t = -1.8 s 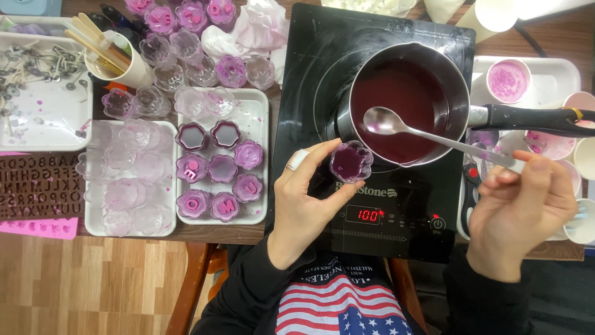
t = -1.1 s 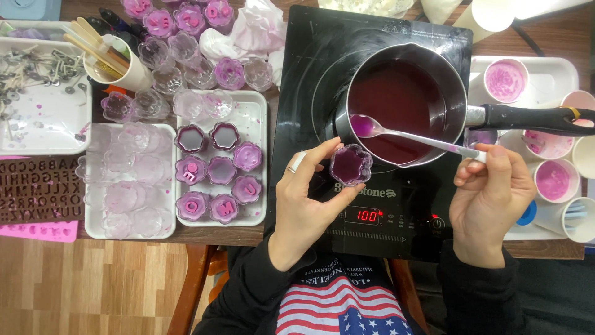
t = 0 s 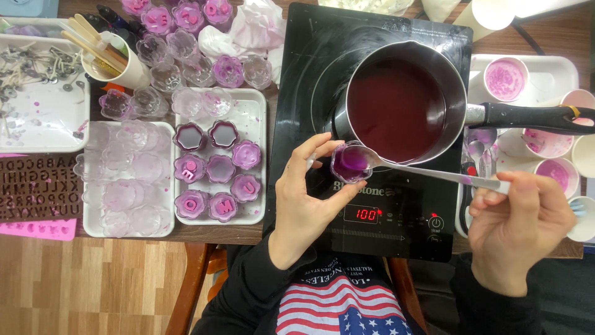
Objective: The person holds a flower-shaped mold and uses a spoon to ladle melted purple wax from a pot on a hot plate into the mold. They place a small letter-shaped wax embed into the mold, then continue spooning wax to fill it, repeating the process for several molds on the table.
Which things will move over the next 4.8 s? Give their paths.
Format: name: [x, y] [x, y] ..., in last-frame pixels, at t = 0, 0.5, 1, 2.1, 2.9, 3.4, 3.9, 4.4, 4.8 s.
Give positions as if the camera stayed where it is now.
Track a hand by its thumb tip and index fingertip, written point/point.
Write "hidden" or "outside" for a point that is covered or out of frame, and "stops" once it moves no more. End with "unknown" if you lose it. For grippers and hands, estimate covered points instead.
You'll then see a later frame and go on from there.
long metal spoon: [428, 172] [430, 175] [433, 133] [425, 130] [422, 175] [425, 181] [437, 132] [416, 134] [424, 129]
right hand: [526, 177]/[501, 183] [543, 189]/[516, 197] [518, 153]/[500, 160] [509, 147]/[495, 152] [519, 178]/[496, 183] [528, 188]/[506, 199] [526, 156]/[507, 159] [494, 142]/[476, 148] [510, 143]/[495, 150]

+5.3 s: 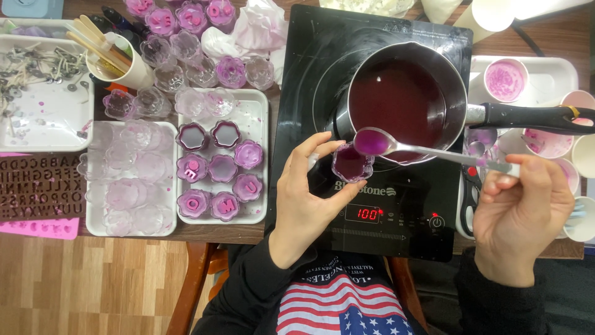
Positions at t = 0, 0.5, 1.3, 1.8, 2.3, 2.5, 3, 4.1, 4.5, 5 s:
long metal spoon: [435, 153] [427, 176] [439, 131] [418, 134] [421, 127] [430, 129] [423, 161] [441, 131] [424, 138] [421, 131]
right hand: [534, 160]/[515, 170] [530, 189]/[510, 198] [537, 149]/[514, 155] [492, 138]/[473, 144] [506, 137]/[489, 145] [516, 145]/[504, 155] [515, 167]/[500, 177] [534, 154]/[513, 161] [499, 149]/[482, 151] [503, 143]/[485, 150]

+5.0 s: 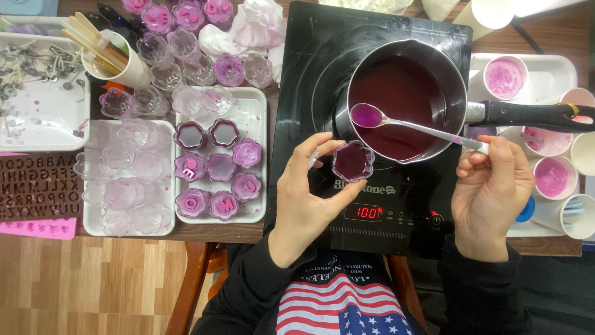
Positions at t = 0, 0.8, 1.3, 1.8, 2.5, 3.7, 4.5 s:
long metal spoon: [420, 128] [433, 162] [433, 185] [444, 145] [421, 135] [428, 162] [451, 157]
right hand: [503, 141]/[484, 147] [530, 163]/[511, 174] [540, 219]/[518, 214] [541, 164]/[523, 178] [496, 142]/[476, 150] [520, 168]/[503, 180] [563, 181]/[534, 185]

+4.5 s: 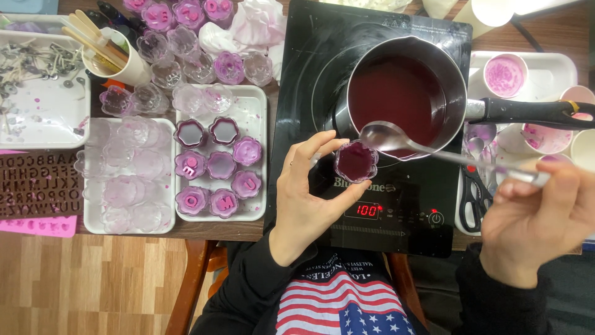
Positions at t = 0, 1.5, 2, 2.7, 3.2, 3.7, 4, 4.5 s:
long metal spoon: [451, 156] [438, 129] [429, 159] [435, 181] [435, 132] [419, 127] [426, 125] [433, 154]
right hand: [563, 181]/[533, 185] [527, 138]/[509, 148] [526, 160]/[506, 170] [548, 214]/[524, 206] [525, 147]/[504, 151] [499, 133]/[482, 141] [512, 134]/[496, 142] [528, 154]/[510, 163]

